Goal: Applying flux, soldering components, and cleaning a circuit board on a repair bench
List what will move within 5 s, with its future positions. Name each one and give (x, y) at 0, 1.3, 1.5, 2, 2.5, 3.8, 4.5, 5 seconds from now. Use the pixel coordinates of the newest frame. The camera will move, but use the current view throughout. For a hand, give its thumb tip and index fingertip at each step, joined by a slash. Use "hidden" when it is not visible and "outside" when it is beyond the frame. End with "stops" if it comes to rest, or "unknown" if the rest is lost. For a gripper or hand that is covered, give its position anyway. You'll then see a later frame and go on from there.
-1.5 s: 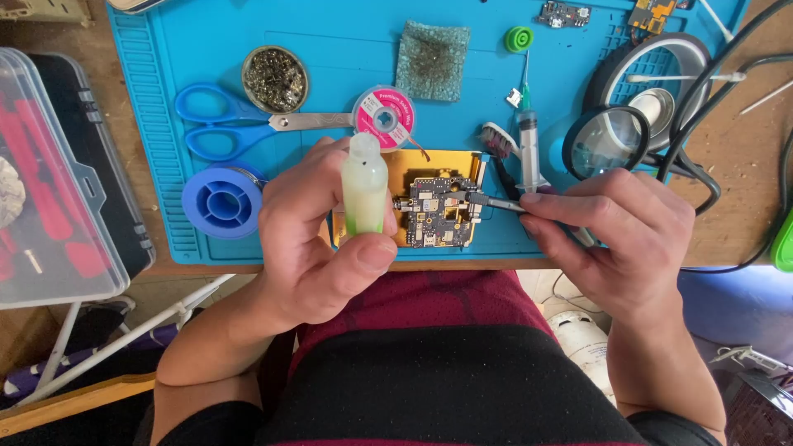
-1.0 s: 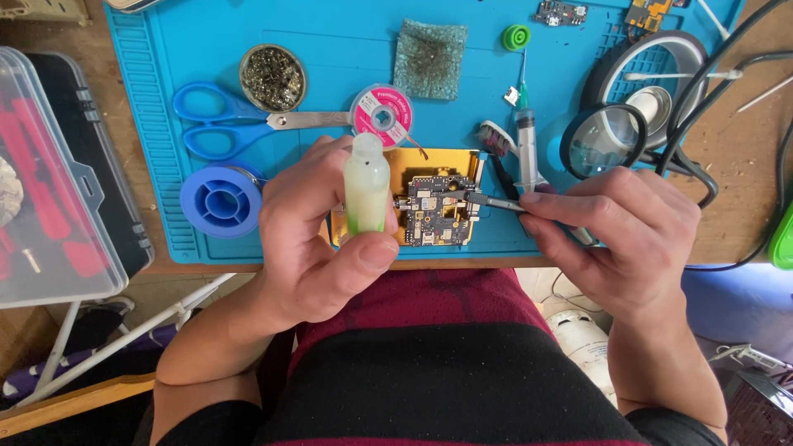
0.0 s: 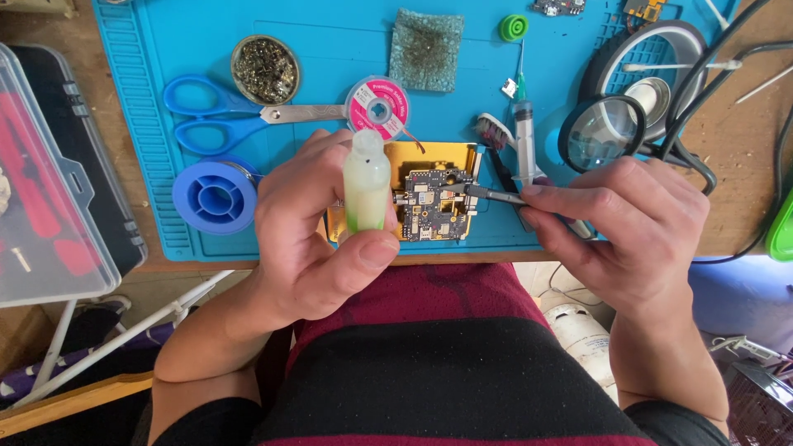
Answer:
precision craft knife: (520, 199) (515, 196) (515, 195) (519, 189) (521, 188) (535, 191) (528, 195) (522, 198)
right hand: (526, 206)/(534, 194) (524, 203)/(531, 191) (524, 202)/(531, 190) (523, 194)/(530, 182) (529, 191)/(532, 179) (542, 197)/(545, 179) (538, 201)/(543, 185) (529, 202)/(535, 192)

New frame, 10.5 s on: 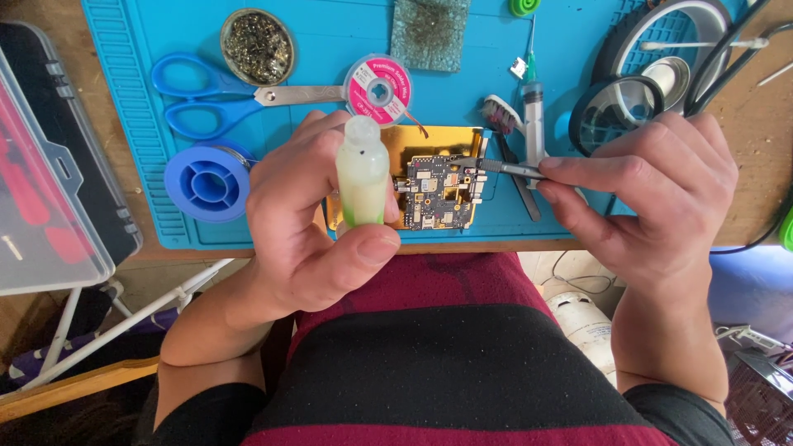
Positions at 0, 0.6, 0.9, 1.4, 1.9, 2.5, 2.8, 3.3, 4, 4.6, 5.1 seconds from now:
flux syringe with green label: (362, 178) (361, 178) (418, 191) (459, 192) (460, 193) (461, 191) (455, 189) (392, 158) (405, 171) stops
precision craft knife: (538, 173) (536, 176) (587, 176) (646, 193) (641, 195) (637, 193) (646, 200) (544, 184) (534, 179) stops
left hand: (389, 234)/(386, 215) (387, 234)/(385, 214) (448, 220)/(391, 193) (484, 208)/(442, 172) (485, 208)/(445, 174) (487, 206)/(447, 172) (487, 202)/(440, 171) (420, 199)/(401, 177) (432, 213)/(392, 188) (433, 214)/(389, 193) (434, 216)/(383, 191)
right hand: (545, 180)/(550, 165) (542, 181)/(549, 167) (585, 181)/(607, 171) (654, 207)/(684, 185) (650, 207)/(676, 187) (648, 199)/(672, 183) (655, 207)/(685, 192) (552, 189)/(557, 171) (539, 178)/(545, 168) stops

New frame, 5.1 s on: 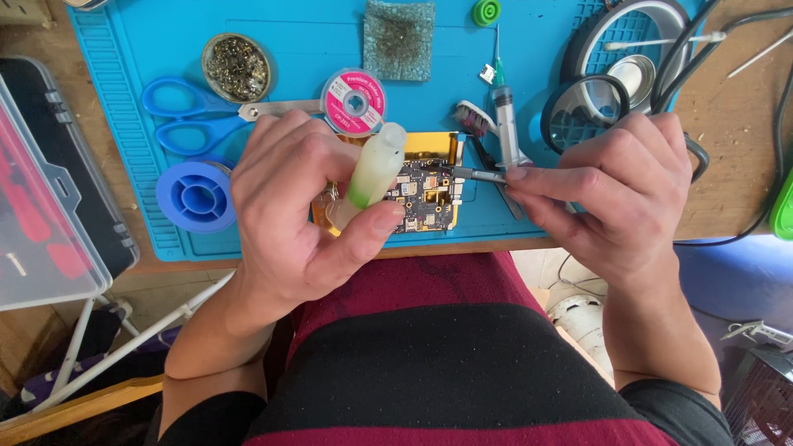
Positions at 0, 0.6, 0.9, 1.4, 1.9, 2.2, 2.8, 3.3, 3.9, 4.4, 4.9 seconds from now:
precision craft knife: (507, 178) (511, 175) (511, 178) (508, 184) (501, 185) (504, 185) (504, 179) (500, 175) (506, 176) (505, 178) (569, 171)
left hand: (393, 212)/(354, 194) (395, 215)/(355, 193) (395, 215)/(358, 192) (397, 213)/(360, 192) (397, 215)/(360, 191) (398, 215)/(361, 192) (396, 216)/(357, 192) (394, 216)/(355, 192) (394, 213)/(358, 191) (395, 215)/(358, 191) (386, 208)/(378, 180)
right hand: (513, 178)/(515, 170) (520, 176)/(523, 167) (519, 177)/(523, 169) (517, 182)/(521, 177) (512, 186)/(511, 176) (513, 187)/(513, 177) (511, 182)/(516, 171) (510, 176)/(512, 169) (514, 178)/(518, 169) (515, 176)/(515, 172) (574, 186)/(579, 156)

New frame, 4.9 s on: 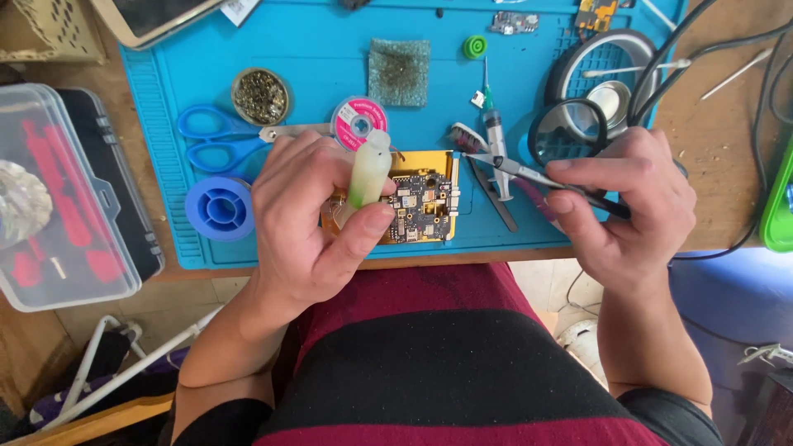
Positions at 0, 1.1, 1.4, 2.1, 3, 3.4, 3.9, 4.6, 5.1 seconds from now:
flux syringe with green label: (368, 177) (514, 226) (471, 210) (475, 272) (458, 281) (458, 282) (442, 287) (379, 43) (411, 54)
precision craft knife: (551, 183) (588, 209) (592, 186) (563, 176) (561, 174) (570, 190) (575, 174) (655, 159) (718, 152)
left hand: (384, 210)/(379, 191) (450, 186)/(431, 157) (426, 178)/(428, 148) (447, 253)/(433, 231) (429, 265)/(447, 240) (421, 265)/(449, 241) (408, 259)/(445, 243) (347, 63)/(320, 2) (378, 61)/(349, 12)
right hand: (556, 196)/(561, 171) (619, 225)/(582, 193) (596, 203)/(600, 177) (595, 193)/(555, 159) (572, 189)/(556, 148) (563, 199)/(570, 163) (575, 183)/(591, 161) (664, 177)/(660, 145) (753, 185)/(733, 155)

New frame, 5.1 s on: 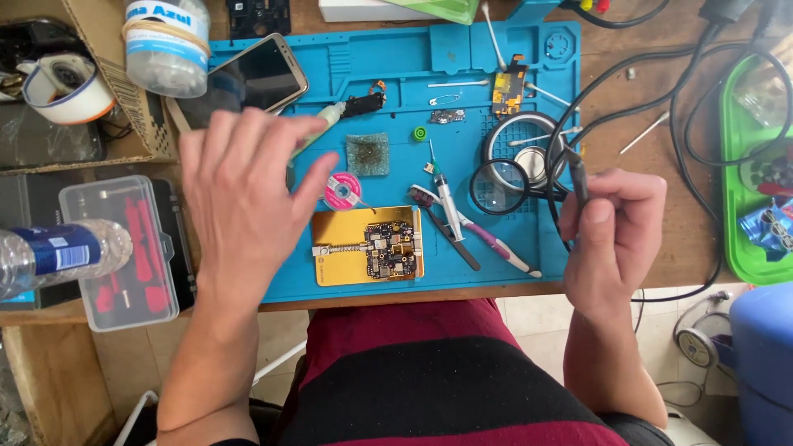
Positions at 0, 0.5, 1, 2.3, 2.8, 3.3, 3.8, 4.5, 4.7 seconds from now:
precision craft knife: (579, 188) (423, 247) (380, 228) (410, 256) (409, 253) (390, 230) (392, 228) (393, 227) (386, 221)
white cotton swab: (549, 95) (549, 95) (539, 94) (466, 193) (489, 176) (441, 197) (446, 185) (442, 181) (490, 132)
left hand: (337, 151)/(315, 126) (428, 262)/(435, 244) (378, 236)/(385, 225) (409, 262)/(410, 253) (401, 257)/(418, 253) (387, 231)/(403, 254) (383, 229)/(405, 247) (384, 226)/(405, 242) (379, 222)/(401, 237)
right hand: (600, 208)/(597, 190) (425, 276)/(447, 268) (545, 94)/(571, 89) (455, 200)/(469, 194) (487, 184)/(491, 167) (440, 203)/(442, 187) (443, 190)/(452, 184) (439, 171)/(459, 186) (488, 135)/(503, 140)

